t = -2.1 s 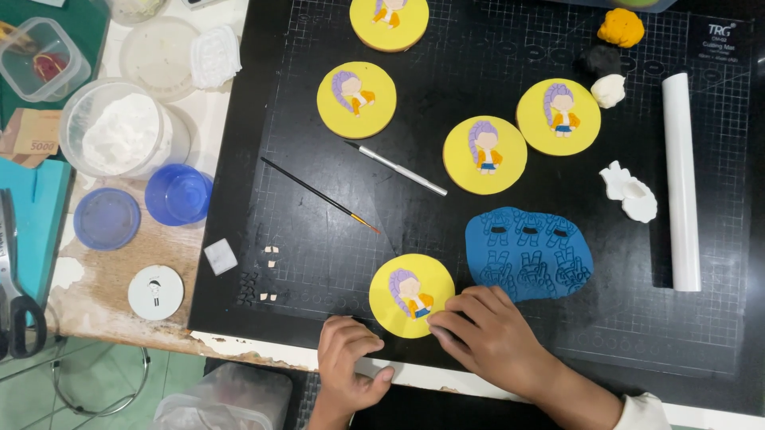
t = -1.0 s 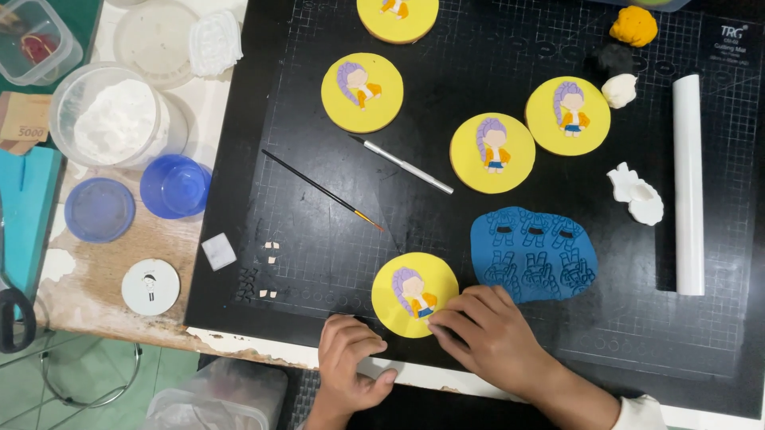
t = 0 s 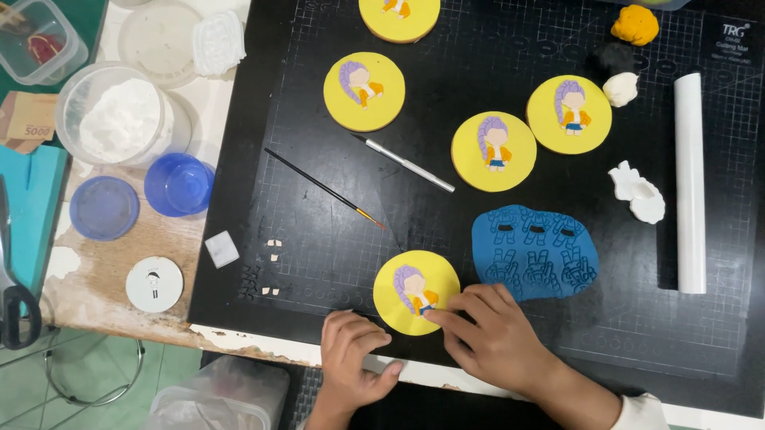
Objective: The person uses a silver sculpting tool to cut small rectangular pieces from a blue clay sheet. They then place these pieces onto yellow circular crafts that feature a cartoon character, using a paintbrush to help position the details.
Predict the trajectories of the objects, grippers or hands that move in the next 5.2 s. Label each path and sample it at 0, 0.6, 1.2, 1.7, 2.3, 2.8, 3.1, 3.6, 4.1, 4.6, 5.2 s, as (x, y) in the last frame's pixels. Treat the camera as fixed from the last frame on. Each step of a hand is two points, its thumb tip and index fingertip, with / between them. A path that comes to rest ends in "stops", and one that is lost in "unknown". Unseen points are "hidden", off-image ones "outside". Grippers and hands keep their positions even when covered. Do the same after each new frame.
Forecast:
left hand: (400, 362)/(386, 338) (417, 337)/(408, 317) (415, 340)/(405, 320) stops

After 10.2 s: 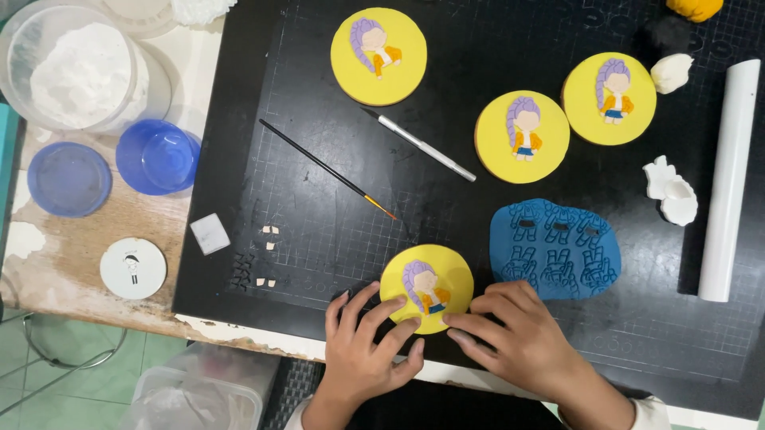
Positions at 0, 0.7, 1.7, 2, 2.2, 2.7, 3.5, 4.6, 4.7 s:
left hand: (421, 338)/(413, 323) (420, 339)/(412, 323) (419, 336)/(415, 323) (419, 344)/(414, 326) (416, 348)/(412, 331) (405, 353)/(400, 342) (385, 395)/(384, 376) (388, 379)/(384, 361) (389, 374)/(385, 358)
right hand: (453, 333)/(449, 319) (456, 326)/(461, 315) (456, 324)/(466, 306) (472, 336)/(449, 321) (473, 336)/(450, 322) (466, 336)/(448, 322) (282, 245)/(270, 237) (446, 336)/(436, 326) (442, 334)/(430, 321)

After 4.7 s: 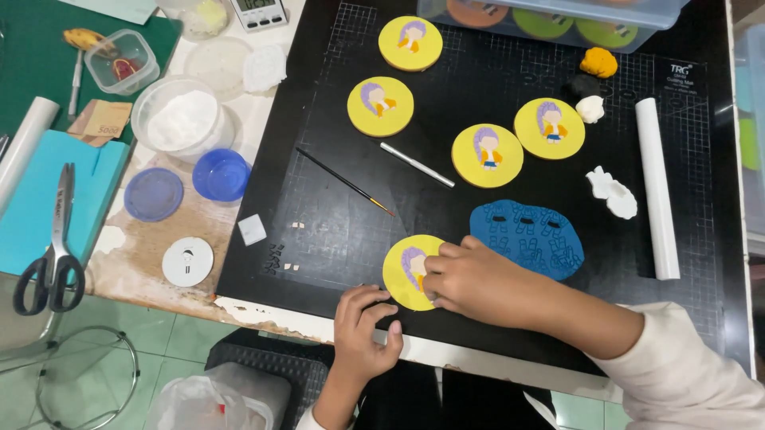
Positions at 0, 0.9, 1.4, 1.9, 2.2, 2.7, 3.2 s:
small beige clay leg piece: (301, 238) (301, 238) (417, 304) (420, 307) (422, 306) stops
left hand: (397, 320)/(393, 309) (400, 314)/(402, 304) (405, 318)/(413, 294) (407, 320)/(413, 298) (406, 320)/(415, 296) stops
right hand: (441, 302)/(431, 292) (437, 302)/(433, 288) (447, 303)/(445, 290) (440, 314)/(438, 304) stops

